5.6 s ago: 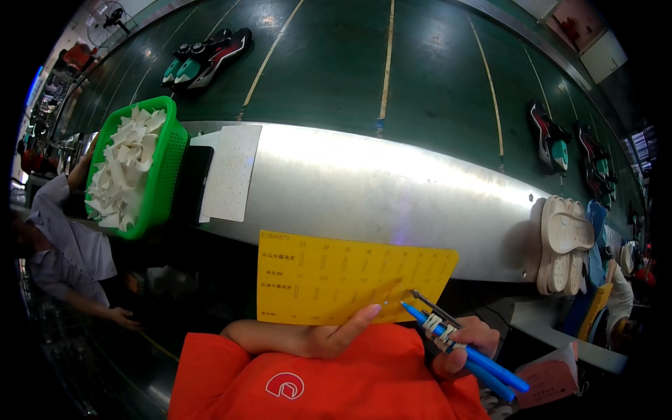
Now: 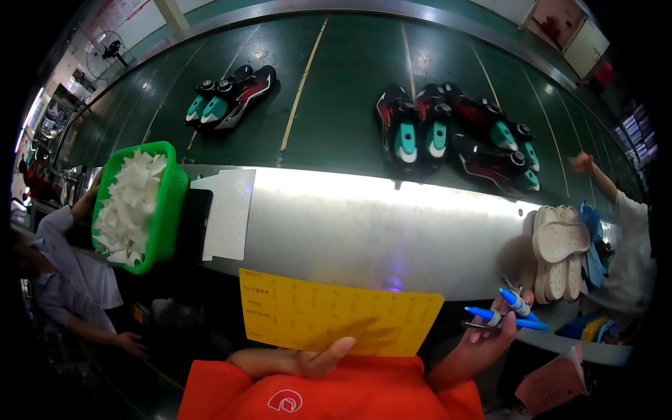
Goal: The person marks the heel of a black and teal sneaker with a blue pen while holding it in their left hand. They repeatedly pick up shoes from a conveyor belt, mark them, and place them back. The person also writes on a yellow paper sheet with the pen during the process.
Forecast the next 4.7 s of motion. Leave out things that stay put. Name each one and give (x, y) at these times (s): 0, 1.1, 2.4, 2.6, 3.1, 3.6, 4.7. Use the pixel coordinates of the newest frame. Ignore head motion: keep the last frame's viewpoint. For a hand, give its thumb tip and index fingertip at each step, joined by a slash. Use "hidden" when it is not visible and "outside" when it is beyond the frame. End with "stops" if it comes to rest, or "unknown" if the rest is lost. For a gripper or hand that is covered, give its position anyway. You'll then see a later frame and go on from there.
yellow paper sheet: (336, 315) (207, 229) (194, 224) stops
bunch of blue pens tied to compasses: (506, 313) (449, 269) (452, 256) (450, 254) (447, 256) (444, 253) (399, 308)
black and teal sneaker: (238, 100) (238, 100) (259, 96) (259, 96) (306, 191) (323, 210) (315, 265)
left hand: (350, 340)/(364, 323) (200, 230)/(216, 244) (258, 118)/(237, 111) (261, 115)/(243, 106) (289, 241)/(267, 215) (327, 157)/(314, 147) (349, 253)/(336, 214)
right hand: (510, 318)/(517, 298) (438, 265)/(449, 255) (443, 253)/(454, 246) (439, 251)/(450, 245) (433, 254)/(446, 248) (436, 248)/(448, 241) (363, 323)/(428, 315)

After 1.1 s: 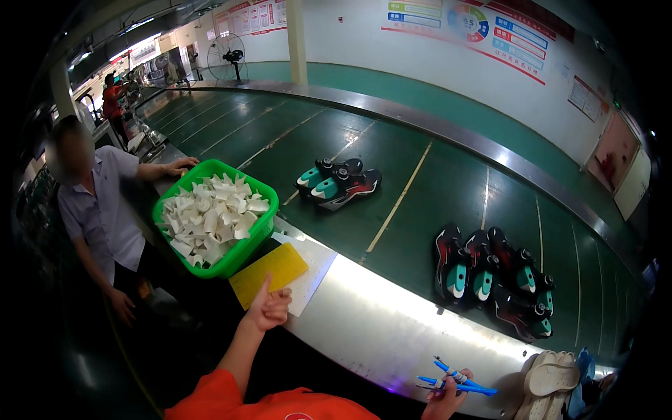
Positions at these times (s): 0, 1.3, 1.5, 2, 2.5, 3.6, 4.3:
yellow paper sheet: (268, 275) (259, 264) stops
bunch of blue pens tied to compasses: (456, 382) (460, 375) (458, 373) (455, 375) (454, 371) (431, 384) (433, 392)
black and teal sneaker: (348, 188) (360, 193) (362, 194) (379, 290) (375, 308) (378, 344) (374, 342)
left hand: (271, 275)/(282, 294) (350, 210)/(336, 195) (355, 209)/(344, 194) (344, 320)/(336, 293) (397, 269)/(387, 256) (405, 344)/(410, 316) (401, 341)/(407, 315)
right hand: (449, 376)/(459, 372) (453, 371)/(464, 368) (451, 369)/(461, 367) (445, 370)/(457, 368) (450, 366)/(461, 363) (400, 390)/(449, 390) (412, 400)/(438, 395)

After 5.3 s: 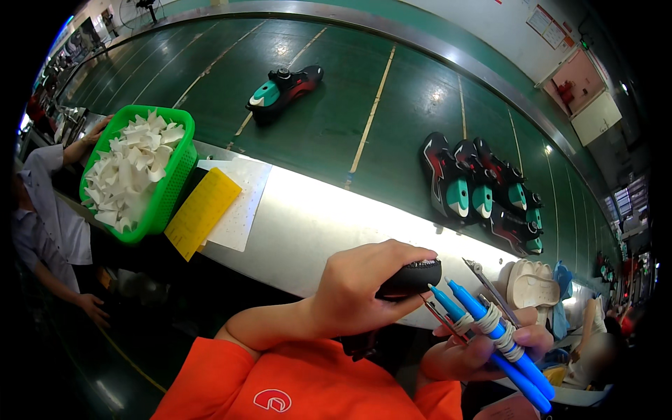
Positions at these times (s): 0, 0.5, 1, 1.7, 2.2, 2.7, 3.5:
bunch of blue pens tied to compasses: (489, 336) (491, 340) (492, 349) (451, 316) (442, 330) (457, 356) (420, 362)
black and teal sneaker: (388, 298) (391, 300) (385, 302) (335, 240) (324, 269) (322, 291) (315, 280)
left hand: (425, 291)/(431, 256) (417, 296)/(429, 263) (413, 296)/(420, 268) (357, 188)/(338, 164) (316, 328)/(319, 318) (332, 337)/(346, 321) (340, 331)/(352, 286)
right hand: (471, 337)/(518, 325) (495, 327)/(470, 311) (526, 297)/(525, 272) (470, 307)/(454, 307) (459, 321)/(444, 320) (480, 357)/(455, 346) (443, 373)/(423, 349)

